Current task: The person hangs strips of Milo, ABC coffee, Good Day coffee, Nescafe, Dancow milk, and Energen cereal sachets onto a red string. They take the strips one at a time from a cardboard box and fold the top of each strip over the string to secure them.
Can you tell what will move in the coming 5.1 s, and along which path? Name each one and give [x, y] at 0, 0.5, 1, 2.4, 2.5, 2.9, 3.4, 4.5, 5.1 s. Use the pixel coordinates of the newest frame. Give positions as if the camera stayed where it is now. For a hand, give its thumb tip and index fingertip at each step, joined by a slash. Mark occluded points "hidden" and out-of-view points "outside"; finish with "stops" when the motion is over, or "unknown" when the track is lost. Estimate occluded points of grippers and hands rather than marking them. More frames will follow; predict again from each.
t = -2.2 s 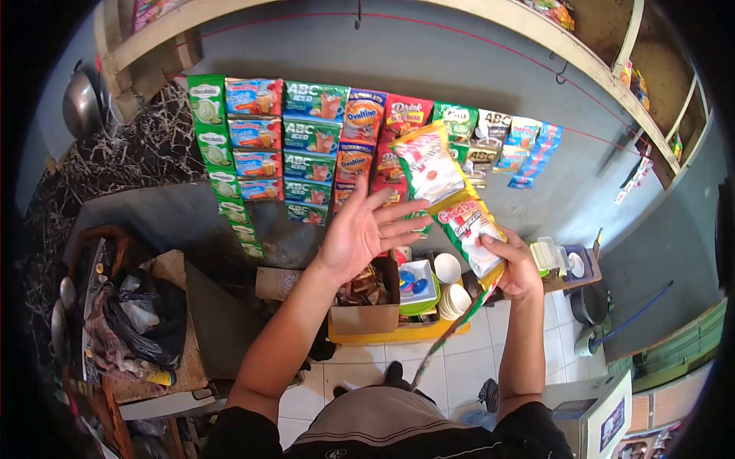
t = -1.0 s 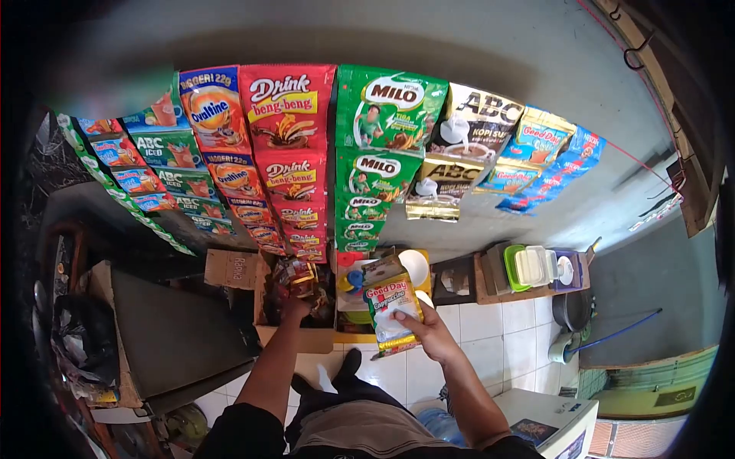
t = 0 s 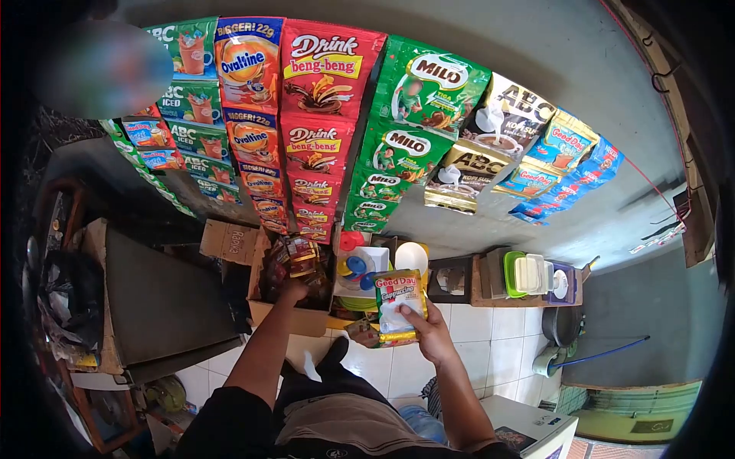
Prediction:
Good Day cappuccino sachet strip: [400, 306] [401, 306] [390, 313] [414, 334] [416, 313] [410, 298] [459, 380] [641, 324] [647, 279]
brown Coffeemix sachet strip: [301, 259] [292, 277] [287, 260] [368, 311] [365, 295] [249, 300] outside [639, 308] [630, 207]
left hand: [306, 285]/[302, 278] [272, 271]/[277, 265] [240, 234]/[252, 215] [320, 324]/[323, 317] [334, 338]/[328, 331] [201, 277]/[216, 217] outside/[183, 390] [684, 250]/[682, 202] [659, 144]/[647, 138]
right hand: [403, 308]/[401, 296] [405, 308]/[402, 297] [397, 316]/[395, 295] [376, 336]/[401, 292] [385, 314]/[404, 276] [424, 277]/[418, 251] [480, 372]/[475, 343] [658, 312]/[657, 292] [661, 264]/[659, 246]

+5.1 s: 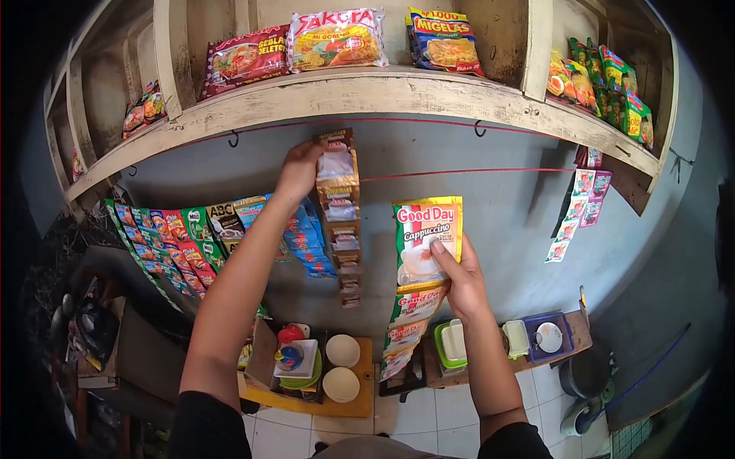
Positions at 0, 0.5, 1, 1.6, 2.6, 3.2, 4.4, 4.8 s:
Good Day cappuccino sachet strip: [423, 275] [434, 274] [422, 266] [426, 237] [404, 227] [410, 241] [388, 240] [378, 239]
brown Coffeemix sachet strip: [342, 218] [343, 247] [341, 254] [339, 251] [345, 250] stops
left hand: [326, 144]/[335, 149] [335, 176]/[313, 182] [332, 236]/[313, 230] [330, 186]/[327, 176] [372, 159]/[386, 143] [373, 166]/[383, 155] [327, 203]/[329, 195] [275, 205]/[278, 198]
right hand: [435, 244]/[431, 226] [446, 242]/[442, 226] [429, 232]/[424, 217] [435, 190]/[428, 168] [417, 193]/[424, 163] [404, 163]/[413, 144] [385, 196]/[386, 192] [376, 200]/[374, 189]

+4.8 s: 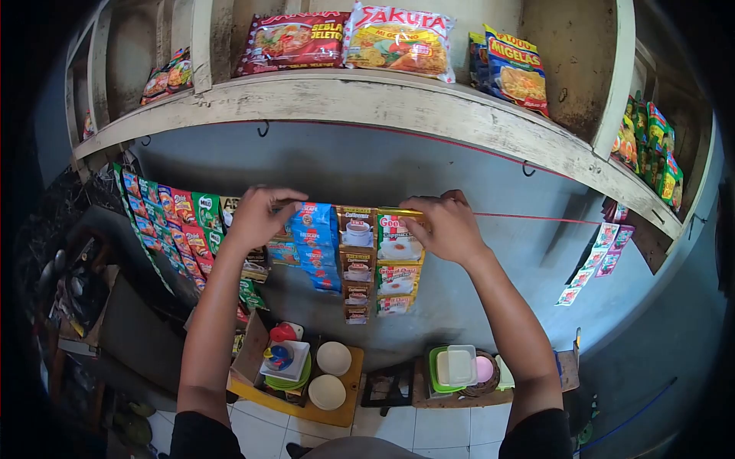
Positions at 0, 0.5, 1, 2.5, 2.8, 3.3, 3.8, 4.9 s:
long yellow Dancow sachet strip: hidden hidden hidden [233, 345] [233, 345] [234, 345] [228, 345] [181, 306]
left hand: [298, 208]/[303, 201] [297, 214]/[303, 201] [285, 343]/[283, 323] [150, 398]/[147, 386] [158, 364]/[156, 354] [161, 344]/[161, 334] [144, 333]/[148, 325] [171, 346]/[176, 321]
right hand: [408, 222]/[408, 209] [405, 228]/[403, 212] [354, 335]/[343, 309] [180, 380]/[183, 364] [211, 338]/[220, 328] [230, 346]/[243, 343] [228, 347]/[235, 344] [181, 298]/[188, 279]

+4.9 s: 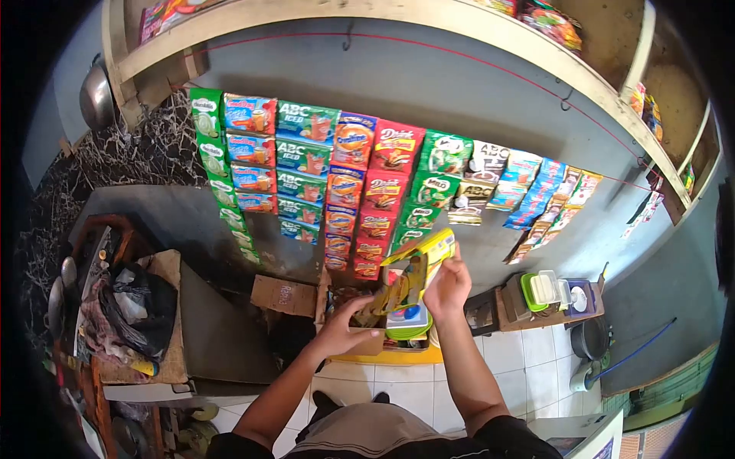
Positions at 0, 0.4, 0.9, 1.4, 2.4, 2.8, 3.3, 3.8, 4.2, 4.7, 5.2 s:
long yellow Dancow sachet strip: [411, 273] [497, 254] [515, 266] [450, 322] [437, 327] [417, 325] [404, 304] [416, 324] [435, 323] [429, 319] [363, 368]
short yellow Dancow sachet strip: hidden hidden hidden hidden hidden hidden [361, 310] [356, 308] [377, 287] [411, 313] [338, 337]
left hand: [375, 331]/[370, 297] [427, 313]/[418, 275] [420, 304]/[427, 310] [449, 308]/[446, 288] [340, 415]/[501, 434] [305, 280]/[334, 270] [371, 325]/[369, 315] [362, 320]/[362, 316] [367, 284]/[366, 276] [405, 305]/[406, 291] [328, 330]/[330, 313]
right hand: [450, 260]/[446, 235] [551, 221]/[540, 202] [591, 243]/[578, 211] [493, 342]/[489, 337] [439, 322]/[435, 307] [431, 309]/[424, 307] [406, 312]/[404, 307] [414, 323]/[416, 317] [434, 320]/[450, 292] [414, 345]/[416, 323] [361, 354]/[361, 341]

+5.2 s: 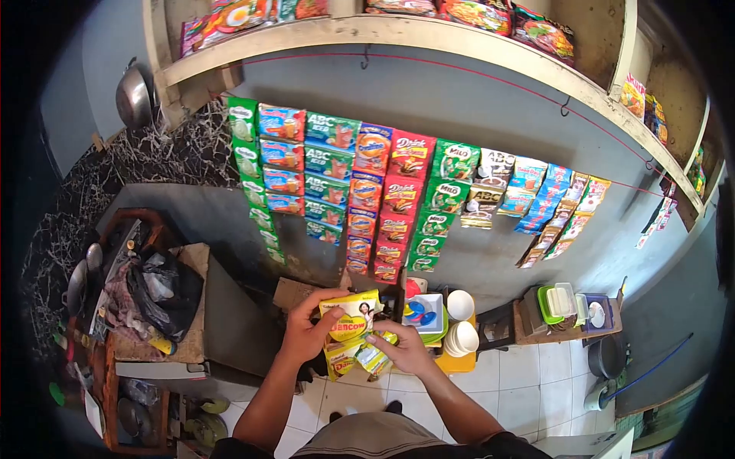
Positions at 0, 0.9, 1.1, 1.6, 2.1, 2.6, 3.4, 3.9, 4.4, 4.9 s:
long yellow Dancow sachet strip: [370, 353] [348, 363] [345, 354] [330, 343] [342, 362] [345, 343] [426, 292] [485, 224] [493, 213] [480, 214]
short yellow Dancow sachet strip: [348, 317] [289, 318] [292, 325] [297, 337] [298, 343] [301, 360] [325, 256] [415, 134] [415, 109] [396, 108]
left hand: [339, 310]/[343, 294] [282, 318]/[291, 306] [290, 324]/[300, 314] [294, 339]/[308, 329] [302, 340]/[313, 328] [301, 354]/[313, 346] [316, 237]/[326, 226] [401, 74]/[394, 72] [393, 55]/[390, 46] [409, 59]/[392, 47]
right hand: [370, 339]/[370, 327] [359, 346]/[373, 338] [368, 335]/[377, 327] [340, 329]/[356, 314] [367, 334]/[357, 344] [376, 325]/[354, 314] [453, 276]/[433, 265] [512, 200]/[489, 190] [520, 194]/[500, 185] [509, 188]/[489, 179]

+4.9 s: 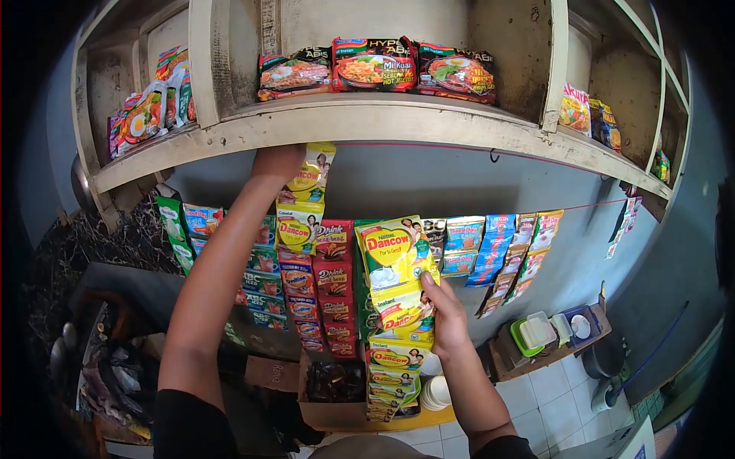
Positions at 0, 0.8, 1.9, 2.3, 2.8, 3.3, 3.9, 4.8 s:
long yellow Dancow sachet strip: [399, 308] [407, 292] [336, 285] [247, 274] [192, 262] [209, 252] [210, 252] [200, 236]
short yellow Dancow sachet strip: [304, 197] [304, 211] [235, 186] [182, 183] [139, 188] stops
left hand: [313, 137]/[297, 125] [300, 189]/[312, 143] [227, 181]/[241, 152] [174, 185]/[176, 168] [176, 206]/[183, 179] [184, 169]/[189, 161] [184, 184]/[178, 169] [187, 191]/[197, 186]
right hand: [427, 274]/[408, 264] [435, 249]/[411, 246] [356, 233]/[330, 229] [253, 210]/[241, 207] [195, 193]/[184, 198] [207, 167]/[202, 169] [220, 155]/[213, 161] [207, 153]/[218, 144]

